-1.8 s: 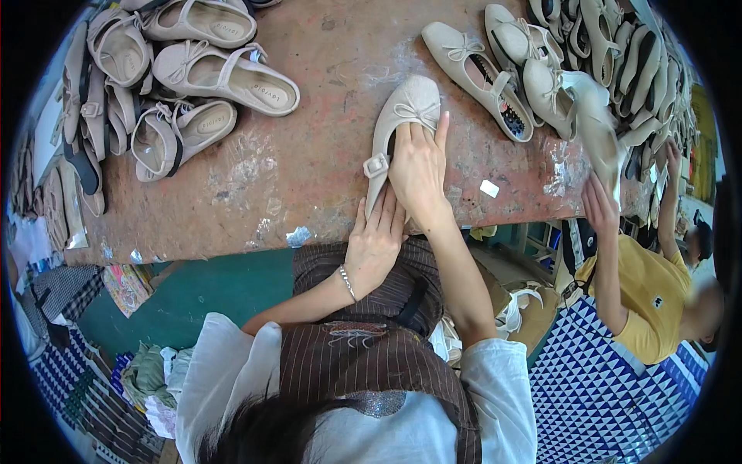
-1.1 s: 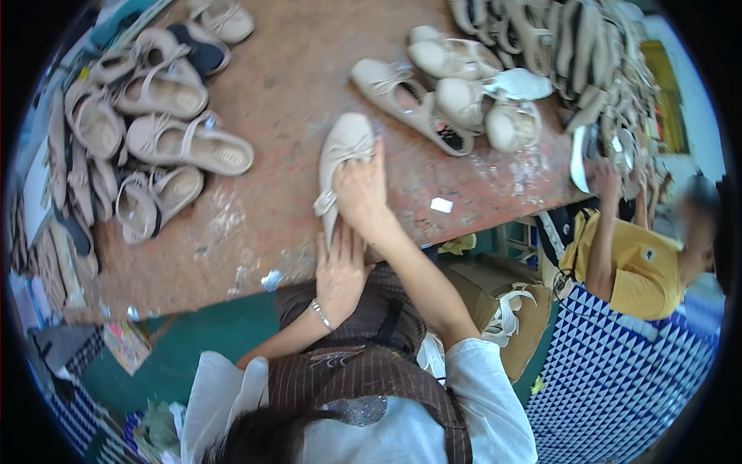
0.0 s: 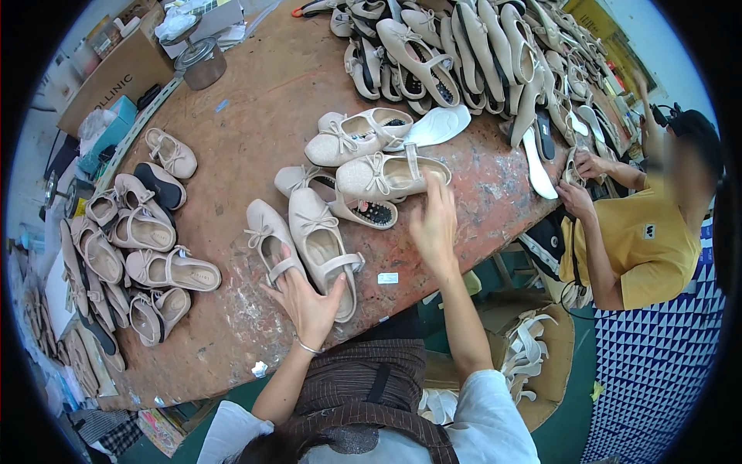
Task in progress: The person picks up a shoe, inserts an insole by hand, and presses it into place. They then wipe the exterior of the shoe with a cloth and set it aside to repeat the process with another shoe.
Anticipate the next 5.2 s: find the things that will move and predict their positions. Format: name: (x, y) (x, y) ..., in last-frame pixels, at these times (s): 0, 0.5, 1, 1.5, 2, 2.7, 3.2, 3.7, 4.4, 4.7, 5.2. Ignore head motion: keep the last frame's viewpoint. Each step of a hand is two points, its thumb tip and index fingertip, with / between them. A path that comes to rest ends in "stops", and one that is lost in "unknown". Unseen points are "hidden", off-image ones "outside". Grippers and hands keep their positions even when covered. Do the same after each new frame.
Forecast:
beige bow shoe: (272, 246) (262, 250) (241, 277) (237, 270) (30, 247) hidden hidden hidden hidden hidden hidden
beige bow shoe: (321, 249) (304, 263) (276, 276) (271, 271) (43, 254) hidden hidden hidden hidden hidden hidden
beige bow shoe: (391, 176) (346, 265) (315, 294) (308, 300) (56, 254) hidden hidden hidden hidden hidden hidden
beige bow shoe: (358, 137) (358, 137) (358, 137) (358, 137) (358, 137) (308, 170) (296, 312) (300, 312) (297, 311) (304, 310) (302, 302)
beige and white insole: (436, 126) (436, 126) (436, 125) (458, 162) (462, 237) (416, 302) (364, 284) (298, 320) (285, 318) (292, 315) (298, 307)
left hand: (340, 278)/(281, 248) (289, 291)/(274, 254) (313, 313)/(265, 298) (279, 322)/(269, 314) (41, 276)/(41, 270) (311, 182)/(313, 160) (294, 336)/(288, 321) (274, 333)/(254, 320) (272, 324)/(252, 314) (260, 321)/(257, 316) (257, 316)/(257, 320)
right hand: (421, 204)/(418, 181) (333, 313)/(332, 303) (412, 155)/(414, 127) (474, 168)/(475, 173) (472, 214)/(454, 207) (429, 285)/(400, 273) (384, 300)/(380, 273) (314, 326)/(299, 320) (293, 327)/(282, 317) (304, 355)/(283, 326) (307, 323)/(296, 313)

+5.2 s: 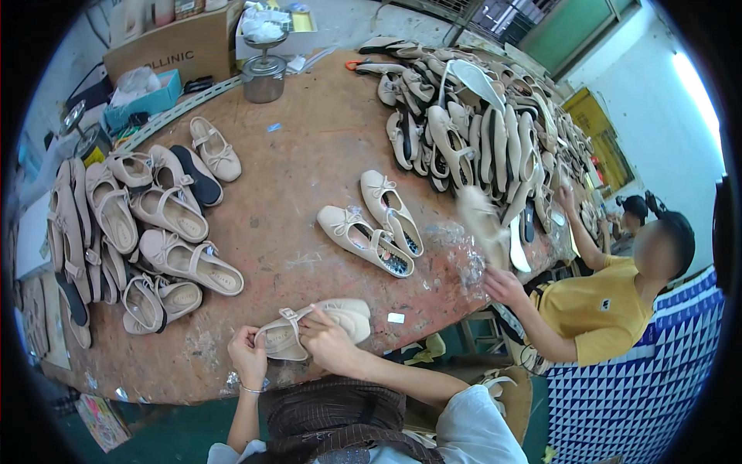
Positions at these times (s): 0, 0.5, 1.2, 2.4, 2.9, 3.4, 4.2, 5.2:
beige bow shoe: (311, 328) (323, 301) (326, 306) (321, 303) (199, 248) hidden hidden hidden
beige bow shoe: (365, 240) (365, 240) (365, 240) (365, 240) (361, 243) (352, 247) (310, 204) (313, 332)
beige bow shoe: (392, 212) (392, 212) (392, 212) (392, 212) (392, 212) (392, 223) (339, 238) (339, 238)
beige and white insole: (315, 329) (324, 318) (330, 308) hidden hidden hidden hidden hidden
beige and white insole: hidden hidden hidden hidden hidden hidden (415, 449) (479, 351)
left hand: (260, 333)/(260, 337) (339, 375)/(333, 348) (339, 372)/(332, 349) (343, 372)/(330, 345) (209, 316)/(206, 310) (267, 268)/(255, 236) (339, 209)/(343, 187) (268, 320)/(265, 310)
right hand: (314, 347)/(305, 336) (329, 332)/(329, 319) (326, 324)/(316, 298) (319, 306)/(322, 304) (401, 277)/(404, 256) (381, 284)/(386, 266) (411, 458)/outside (483, 356)/(479, 331)

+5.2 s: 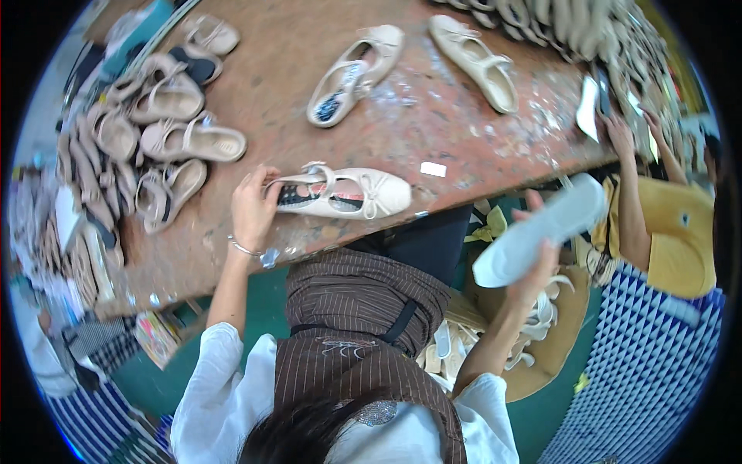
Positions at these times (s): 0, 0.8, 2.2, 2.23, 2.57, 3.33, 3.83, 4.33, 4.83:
beige bow shoe: (339, 193) (339, 199) (362, 170) (364, 170) (368, 155) (367, 153) (362, 153) (362, 150) (389, 135)
beige and white insole: (539, 231) (340, 199) (361, 161) (363, 161) (362, 190) (363, 152) hidden hidden hidden
two beige bow shoes: (474, 63) (474, 63) (474, 63) (474, 63) (474, 63) (474, 63) (474, 63) (465, 74) (447, 84)
left hand: (277, 182)/(274, 171) (315, 216)/(276, 181) (333, 230)/(323, 232) (340, 231)/(331, 232) (380, 246)/(379, 211) (374, 238)/(373, 211) (379, 241)/(367, 202) (419, 182)/(402, 141) (448, 161)/(409, 118)
right hand: (544, 239)/(542, 205) (342, 212)/(334, 201) (386, 124)/(420, 84) (383, 131)/(409, 93) (363, 210)/(361, 184) (357, 172)/(361, 141) (357, 156)/(360, 153) (509, 85)/(508, 76) (467, 109)/(469, 86)

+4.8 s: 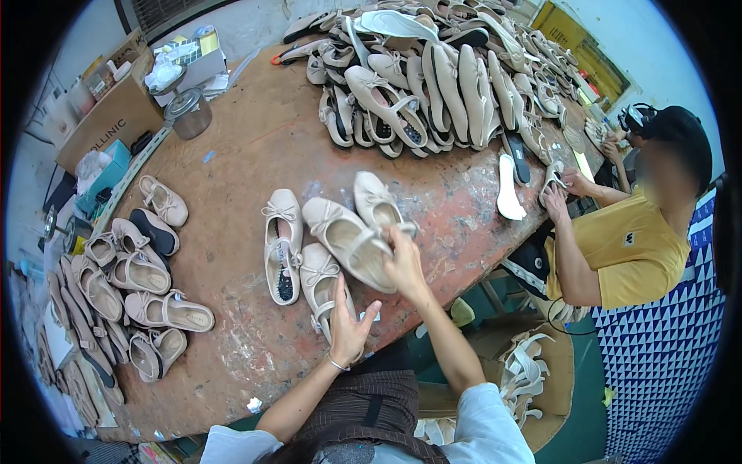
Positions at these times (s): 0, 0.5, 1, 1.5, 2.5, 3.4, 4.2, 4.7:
beige bow shoe: (327, 292) (244, 365) (82, 298) (80, 301) hidden hidden hidden hidden
beige bow shoe: (283, 246) (283, 246) (283, 246) (283, 246) (272, 319) (399, 208) (415, 201) (415, 201)
two beige bow shoes: (365, 234) (207, 289) (71, 287) (70, 289) (75, 293) stops
bunch of three beige shoes: (337, 116) (337, 116) (337, 116) (340, 113) (263, 232) (254, 238) (223, 237) (223, 237)
stack of beige shoes: (435, 102) (435, 102) (435, 102) (435, 102) (435, 102) (435, 102) (423, 107) (421, 110)
left hand: (379, 307)/(340, 275) (234, 351)/(216, 315) (83, 305)/(69, 305) (82, 308)/(68, 313) (195, 294)/(159, 281) (295, 253)/(289, 238) (383, 129)/(379, 119) (338, 212)/(346, 182)
right hand: (388, 250)/(385, 229) (260, 367)/(228, 313) (313, 208)/(320, 182) (336, 146)/(348, 119) (304, 328)/(293, 307) (387, 238)/(385, 215) (442, 123)/(472, 96) (365, 172)/(362, 153)

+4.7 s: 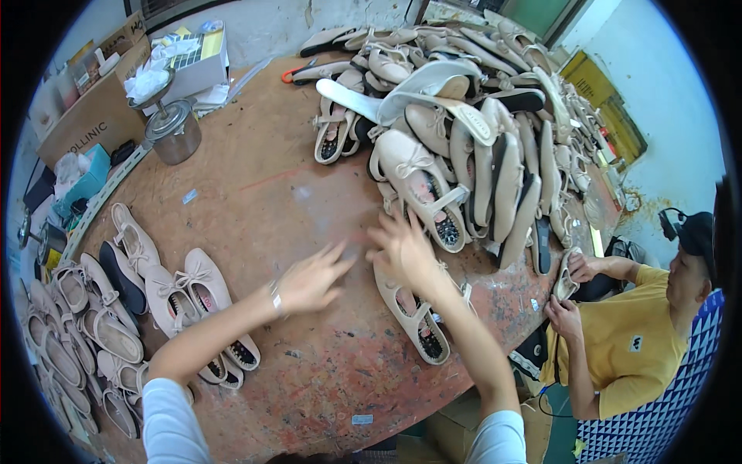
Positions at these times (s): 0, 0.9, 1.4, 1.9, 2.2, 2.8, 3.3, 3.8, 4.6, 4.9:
bunch of beige shoes: hidden (360, 99) (360, 99) (360, 99) (360, 99) (368, 114) (374, 135) (335, 175) (323, 163) hidden
bunch of beige shoes: hidden hidden hidden hidden hidden hidden hidden (374, 50) (378, 66) (379, 69)
left hand: (339, 299)/(352, 262) (288, 420)/(283, 398) (270, 424)/(270, 406) (276, 438)/(274, 420) (285, 436)/(280, 415) (324, 62)/(317, 47) (360, 81)/(348, 72) (291, 165)/(281, 160) (244, 114)/(244, 105) (361, 74)/(371, 55)
right hand: (377, 254)/(377, 228) (407, 336)/(416, 316) (401, 356)/(412, 332) (437, 324)/(397, 312) (407, 29)/(424, 32) (381, 48)/(408, 54) (388, 69)/(398, 60) (330, 130)/(314, 125) (383, 91)/(388, 58) (381, 89)/(390, 68)

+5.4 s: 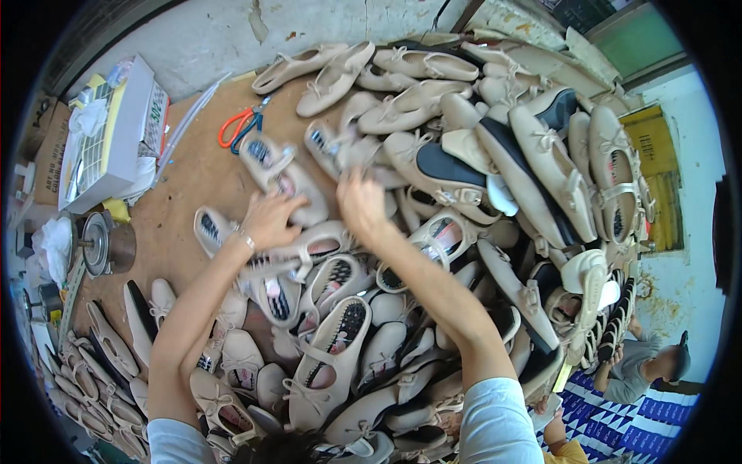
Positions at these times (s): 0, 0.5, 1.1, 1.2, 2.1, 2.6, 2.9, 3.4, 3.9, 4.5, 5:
bunch of beige shoes: (313, 174) (194, 386) (201, 426) (204, 418) outside stops
left hand: (294, 235)/(302, 209) (197, 437)/(191, 417) (205, 463)/(180, 454) (202, 458)/(176, 450) (198, 423)/(170, 410) (193, 433)/(159, 431) (209, 460)/(185, 461) (211, 456)/(206, 462) (218, 448)/(209, 444) (228, 458)/(216, 451) outside/(224, 458)
right hand: (350, 193)/(351, 178) (239, 426)/(227, 413) outside/(212, 455) outside outside outside outside outside outside outside unknown

